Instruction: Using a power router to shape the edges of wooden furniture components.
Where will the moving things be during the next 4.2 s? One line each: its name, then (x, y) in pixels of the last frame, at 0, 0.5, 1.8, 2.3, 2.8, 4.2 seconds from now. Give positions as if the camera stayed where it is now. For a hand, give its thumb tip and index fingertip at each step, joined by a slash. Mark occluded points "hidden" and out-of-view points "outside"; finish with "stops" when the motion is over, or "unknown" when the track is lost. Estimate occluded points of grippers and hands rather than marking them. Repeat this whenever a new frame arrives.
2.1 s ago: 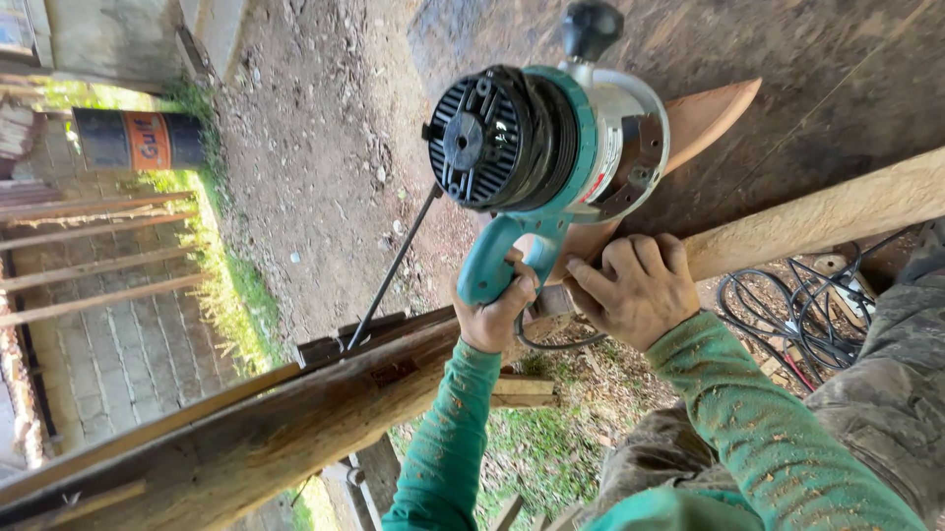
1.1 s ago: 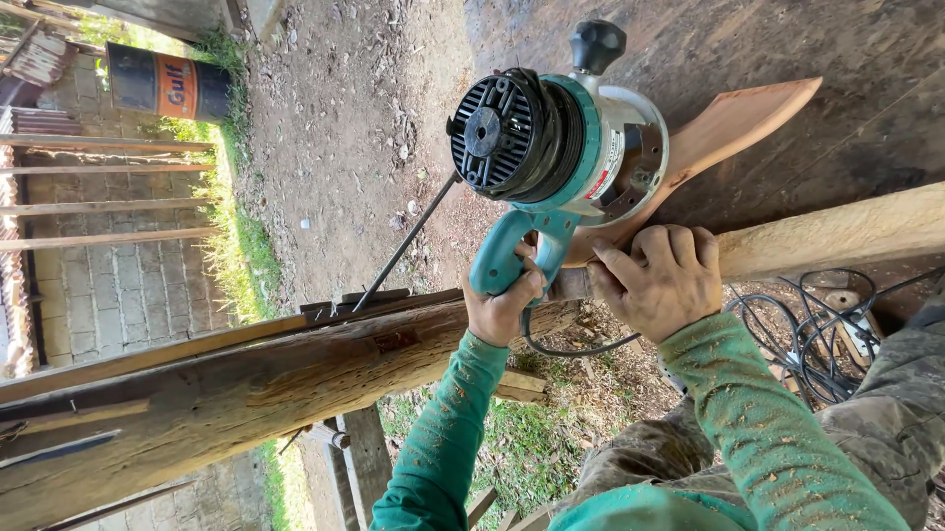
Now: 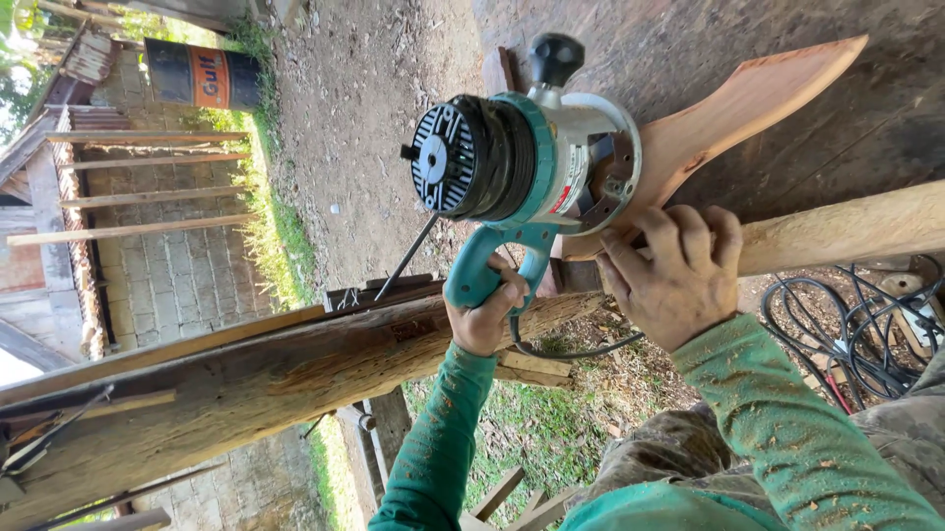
teal power router: (524, 167) (513, 174) hidden hidden hidden (493, 175)
curved reddish wooden piece: (712, 125) (719, 121) (636, 279) (642, 291) (758, 289) outside
right hand: (602, 239)/(616, 239) (608, 232)/(616, 230) (676, 283)/(642, 235) (669, 279)/(664, 278) (743, 381)/(827, 345) outside

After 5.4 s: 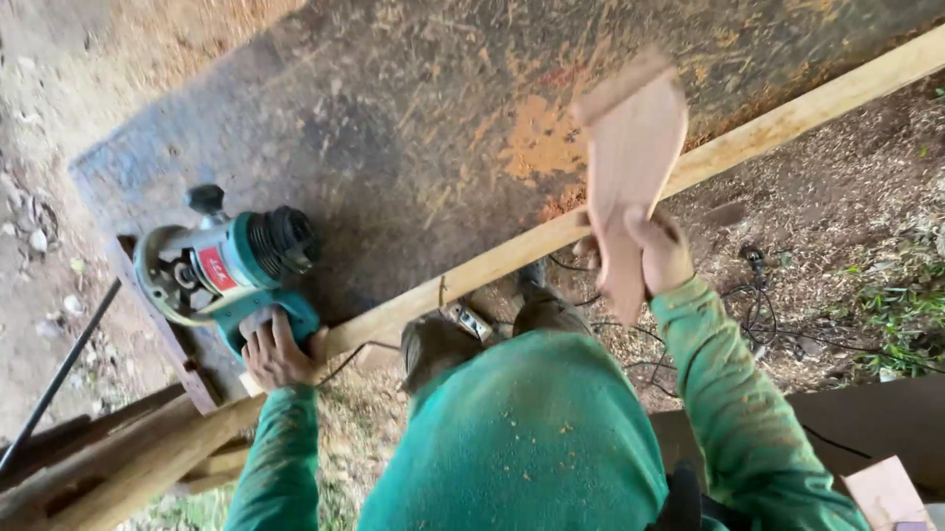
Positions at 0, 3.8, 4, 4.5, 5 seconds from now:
teal power router: (229, 270) (362, 259) (342, 253) (283, 222) (345, 150)
curved reddish wooden piece: (631, 170) hidden (793, 25) stops
curved pale wooden piece: hidden (445, 240) (443, 231) (452, 181) (495, 119)
left hand: (329, 335)/(279, 306) (391, 319)/(355, 298) (376, 318)/(339, 295) (378, 287)/(337, 265) (418, 216)/(380, 202)
right hand: (624, 210)/(599, 203) (457, 247)/(439, 207) (440, 265)/(434, 205) (443, 220)/(445, 147) (467, 148)/(505, 78)

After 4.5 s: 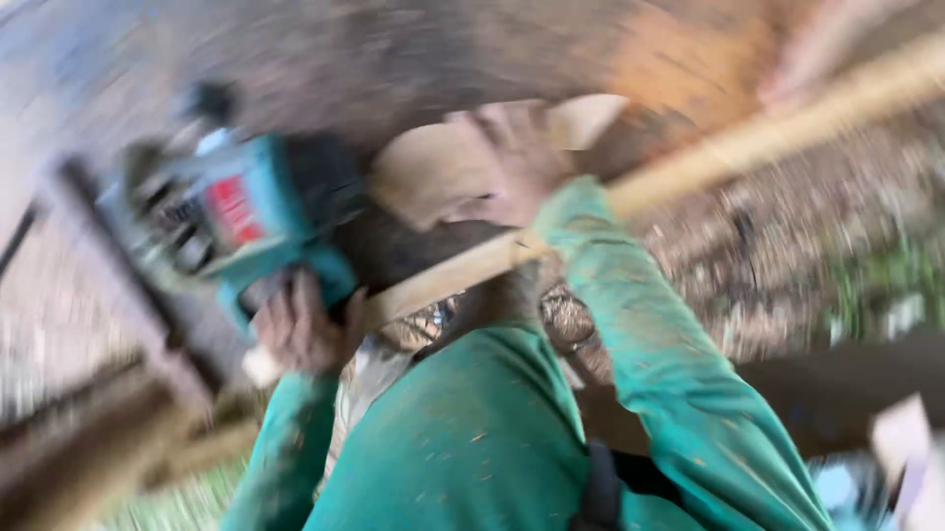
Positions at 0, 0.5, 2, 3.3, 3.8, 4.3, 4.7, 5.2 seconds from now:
teal power router: (236, 214) (330, 116) (355, 73) (359, 71) (365, 68) (368, 67) (370, 64) (370, 57)
curved pale wooden piece: (465, 165) (529, 86) (560, 74) (561, 76) (566, 74) stops
left hand: (367, 300)/(312, 272) (423, 209)/(375, 190) (434, 180)/(392, 154) (434, 181)/(395, 153) stops
right hand: (452, 215)/(458, 121) (490, 124)/(547, 31) (582, 75)/(633, 40) (582, 77)/(632, 42) (587, 74)/(637, 38) stops

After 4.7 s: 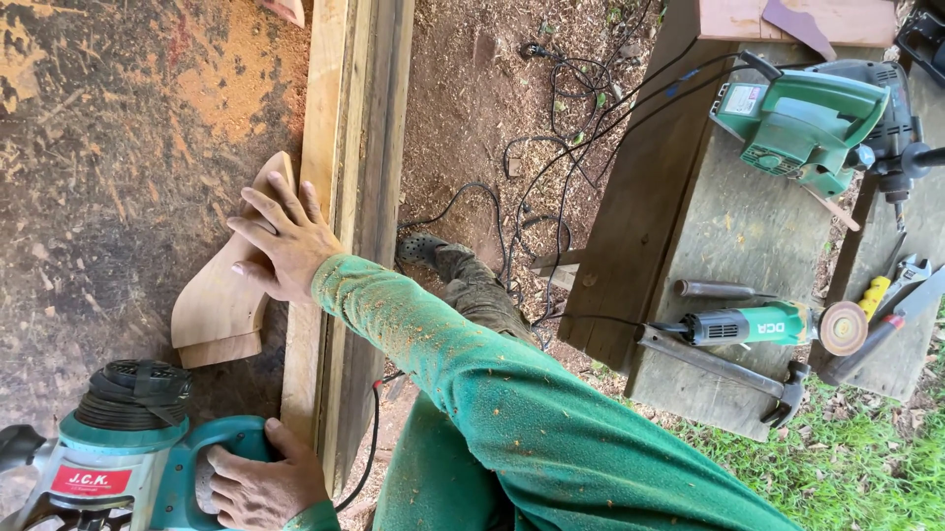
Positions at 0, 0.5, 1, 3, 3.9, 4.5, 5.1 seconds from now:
teal power router: (115, 457) (112, 453) (110, 455) (218, 482) (209, 522) outside (232, 524)
curved pale wooden piece: (227, 285) (226, 281) (225, 281) (271, 339) (337, 489) outside outside
left hand: (269, 424)/(219, 451) (267, 422)/(217, 450) (267, 423)/(218, 451) (341, 444)/(291, 475) outside outside outside
right hand: (238, 266)/(230, 219) (240, 265)/(231, 217) (239, 266)/(230, 218) (328, 295)/(302, 260) (381, 387)/(341, 385) (354, 455)/(310, 449) (350, 417)/(314, 396)

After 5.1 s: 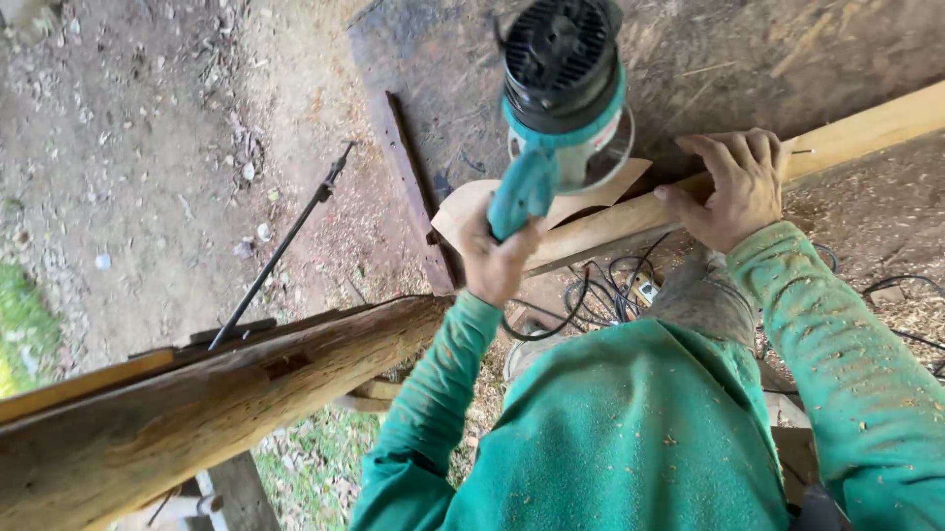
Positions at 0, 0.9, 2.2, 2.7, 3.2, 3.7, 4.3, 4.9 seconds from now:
teal power router: (561, 118) (575, 80) (616, 55) (627, 54) (629, 52) (624, 55) (615, 58) (603, 92)
left hand: (538, 227)/(525, 201) (526, 207)/(522, 187) (521, 175)/(524, 152) (520, 168)/(527, 147) (521, 169)/(526, 143) (518, 175)/(523, 150) (509, 183)/(520, 151) (511, 206)/(518, 178)
right hand: (663, 191)/(682, 141) (542, 242)/(566, 210) (650, 140)/(675, 121) (662, 151)/(685, 131) (666, 158)/(687, 140) (671, 160)/(691, 142) (653, 161)/(676, 137) (647, 181)/(664, 156)

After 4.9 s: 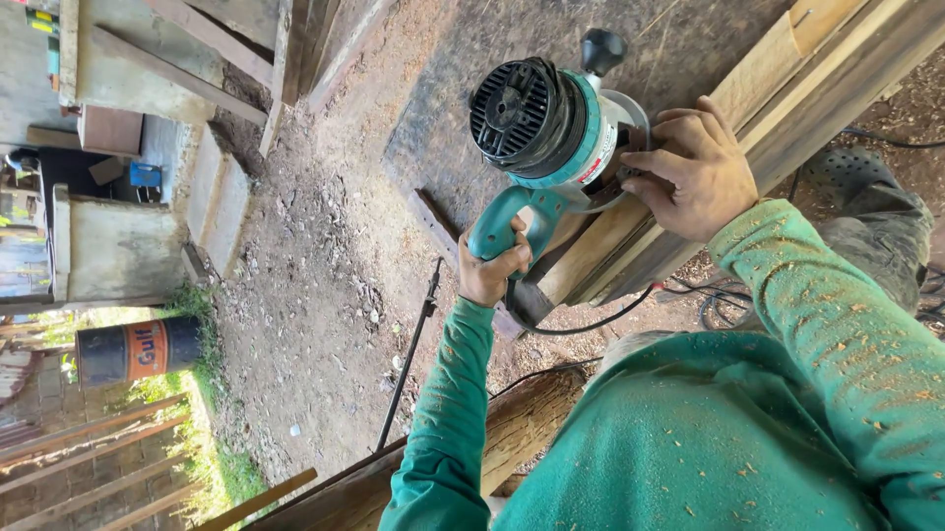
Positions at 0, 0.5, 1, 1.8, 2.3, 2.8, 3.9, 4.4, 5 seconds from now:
teal power router: (554, 136) (567, 154) (573, 165) (589, 165) (592, 171) (597, 176) (607, 183) (611, 175) (613, 178)
left hand: (523, 252)/(520, 228) (542, 267)/(536, 241) (555, 276)/(548, 251) (587, 267)/(576, 251) (606, 267)/(592, 253) (632, 263)/(615, 250) (673, 249)/(652, 244) (691, 231)/(667, 231) (698, 227)/(675, 227)
right hand: (631, 183)/(629, 156) (642, 197)/(637, 168) (647, 205)/(642, 179) (659, 190)/(655, 167) (660, 185)/(653, 169) (663, 178)/(655, 163) (664, 161)/(652, 158) (666, 153)/(648, 152) (667, 144)/(648, 146)

